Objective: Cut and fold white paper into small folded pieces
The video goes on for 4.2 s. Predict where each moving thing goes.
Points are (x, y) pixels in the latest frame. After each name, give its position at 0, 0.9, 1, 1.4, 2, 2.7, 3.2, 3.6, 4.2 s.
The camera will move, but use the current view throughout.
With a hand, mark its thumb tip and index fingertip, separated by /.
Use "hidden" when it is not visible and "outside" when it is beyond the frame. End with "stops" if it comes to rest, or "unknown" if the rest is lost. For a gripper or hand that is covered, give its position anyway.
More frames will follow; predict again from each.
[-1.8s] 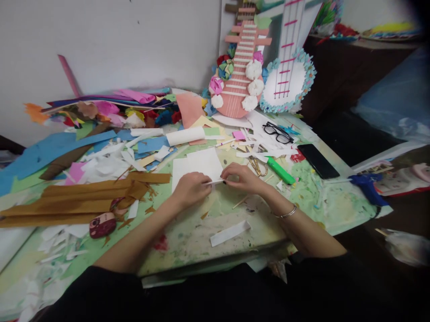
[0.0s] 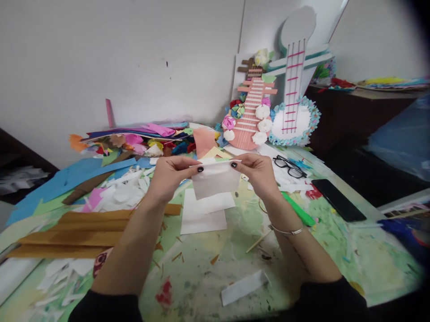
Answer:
thin white paper sheet: (216, 181) (215, 188) (213, 193) (214, 197) (222, 190) (228, 184) (238, 197) (217, 201) (210, 189)
left hand: (204, 168)/(200, 164) (212, 181)/(213, 171) (214, 180)/(215, 175) (219, 182)/(215, 182) (215, 179)/(216, 176) (208, 179)/(207, 181) (217, 191)/(214, 189) (226, 185)/(222, 182) (209, 168)/(207, 167)
right hand: (231, 165)/(231, 161) (223, 171)/(224, 174) (220, 173)/(221, 177) (220, 175)/(221, 179) (231, 167)/(231, 170) (243, 164)/(243, 162) (238, 170)/(233, 171) (226, 176)/(219, 170) (218, 185)/(218, 168)

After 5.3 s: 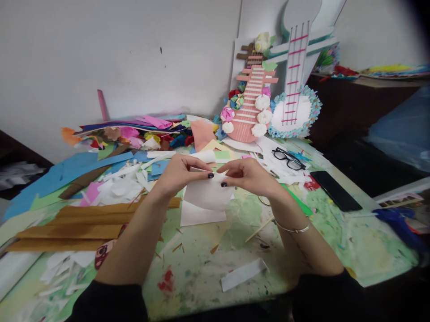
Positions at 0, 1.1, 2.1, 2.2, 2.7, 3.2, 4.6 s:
thin white paper sheet: (209, 191) (208, 189) (206, 223) (206, 223) (203, 224) (197, 211) (203, 223)
gold-handled scissors: (264, 199) (264, 199) (267, 195) (264, 196) (247, 200) (246, 227) (245, 230)
left hand: (214, 175)/(212, 172) (196, 170)/(189, 173) (215, 207)/(215, 199) (217, 206)/(215, 197) (202, 205)/(201, 196) (186, 198)/(183, 192) (194, 212)/(190, 204)
right hand: (221, 182)/(215, 175) (234, 171)/(235, 176) (267, 198)/(267, 185) (263, 200)/(264, 183) (242, 202)/(234, 194) (262, 215)/(230, 227) (258, 231)/(234, 236)

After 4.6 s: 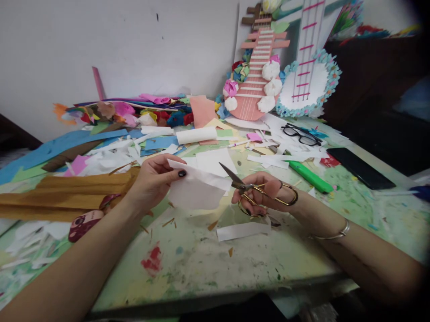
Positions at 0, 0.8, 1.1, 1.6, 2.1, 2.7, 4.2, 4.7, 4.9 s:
thin white paper sheet: (198, 188) (198, 185) (202, 188) (199, 187) (200, 189) (202, 192) (197, 197) (200, 200) (201, 200)
gold-handled scissors: (252, 190) (251, 192) (251, 195) (248, 195) (247, 196) (246, 198) (242, 201) stops
left hand: (186, 172)/(182, 165) (185, 173)/(180, 163) (190, 175)/(186, 168) (187, 175)/(182, 166) (190, 177)/(184, 169) (191, 179)/(186, 171) (199, 186)/(196, 171) (204, 190)/(202, 174) (204, 190)/(202, 175)
right hand: (271, 188)/(237, 202) (274, 194)/(233, 205) (274, 195)/(232, 208) (270, 197)/(233, 208) (271, 200)/(230, 210) (269, 200)/(232, 212) (259, 203)/(225, 215) stops

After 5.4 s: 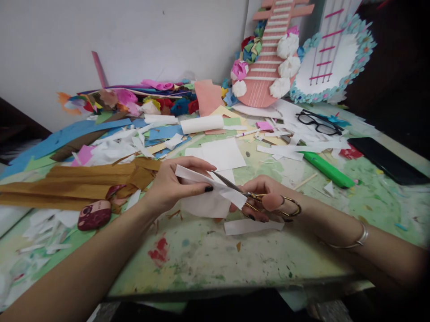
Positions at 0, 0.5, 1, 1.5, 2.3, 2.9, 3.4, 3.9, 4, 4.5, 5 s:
thin white paper sheet: (208, 195) (207, 196) (208, 196) (207, 192) (207, 198) (208, 193) (210, 199) (208, 201) (208, 201) (210, 206) (209, 208)
left hand: (211, 186)/(212, 169) (214, 187)/(213, 172) (213, 188)/(213, 174) (204, 178)/(205, 176) (211, 189)/(211, 184) (205, 181)/(204, 180) (210, 187)/(211, 185) (213, 189)/(213, 186) (213, 189)/(214, 186) (216, 192)/(218, 192) (219, 197)/(221, 196)
right hand: (273, 203)/(235, 212) (266, 210)/(237, 213) (268, 210)/(237, 215) (266, 208)/(243, 212) (266, 213)/(241, 216) (261, 208)/(237, 211) (267, 206)/(235, 215) (264, 211)/(237, 217) (264, 209)/(237, 216) (262, 206)/(233, 215) (257, 205)/(231, 215)

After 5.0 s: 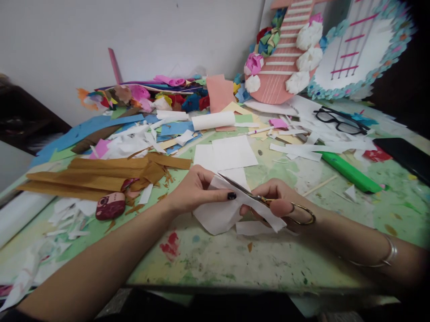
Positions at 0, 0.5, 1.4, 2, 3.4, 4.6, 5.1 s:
thin white paper sheet: (222, 207) (221, 207) (220, 213) (221, 206) (233, 155) stops
gold-handled scissors: (265, 200) (263, 201) (261, 201) (293, 149) (291, 153) (288, 152) (288, 153)
narrow white paper strip: hidden hidden hidden (255, 199) (275, 171) stops
left hand: (232, 196)/(233, 195) (233, 196)/(234, 196) (237, 203)/(236, 202) (232, 192)/(230, 193) (240, 143)/(233, 139) (234, 139)/(239, 130) (235, 139)/(239, 131)
right hand: (276, 207)/(243, 214) (272, 211)/(241, 215) (268, 212)/(243, 216) (291, 156)/(283, 153) (294, 174)/(291, 178) stops

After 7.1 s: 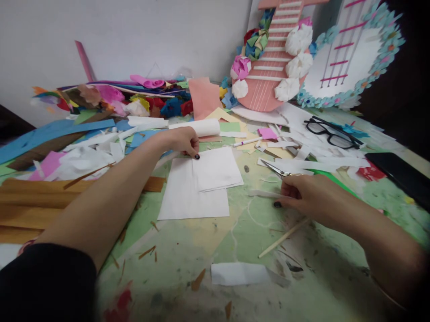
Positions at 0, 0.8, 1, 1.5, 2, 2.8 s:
thin white paper sheet: (218, 168) (217, 168) (217, 169) (216, 169) (216, 169) (241, 167)
narrow white paper strip: (266, 194) (275, 199) (285, 209) stops
left hand: (196, 158)/(193, 155) (207, 155)/(205, 148) (217, 157)/(211, 148) (216, 158)/(213, 148) (218, 155)/(217, 151) (242, 145)/(243, 140)
right hand: (282, 201)/(289, 203) (282, 204)/(296, 210) (287, 189)/(300, 199) (288, 179)/(288, 182) (283, 178)/(280, 178) (274, 173)/(271, 168)

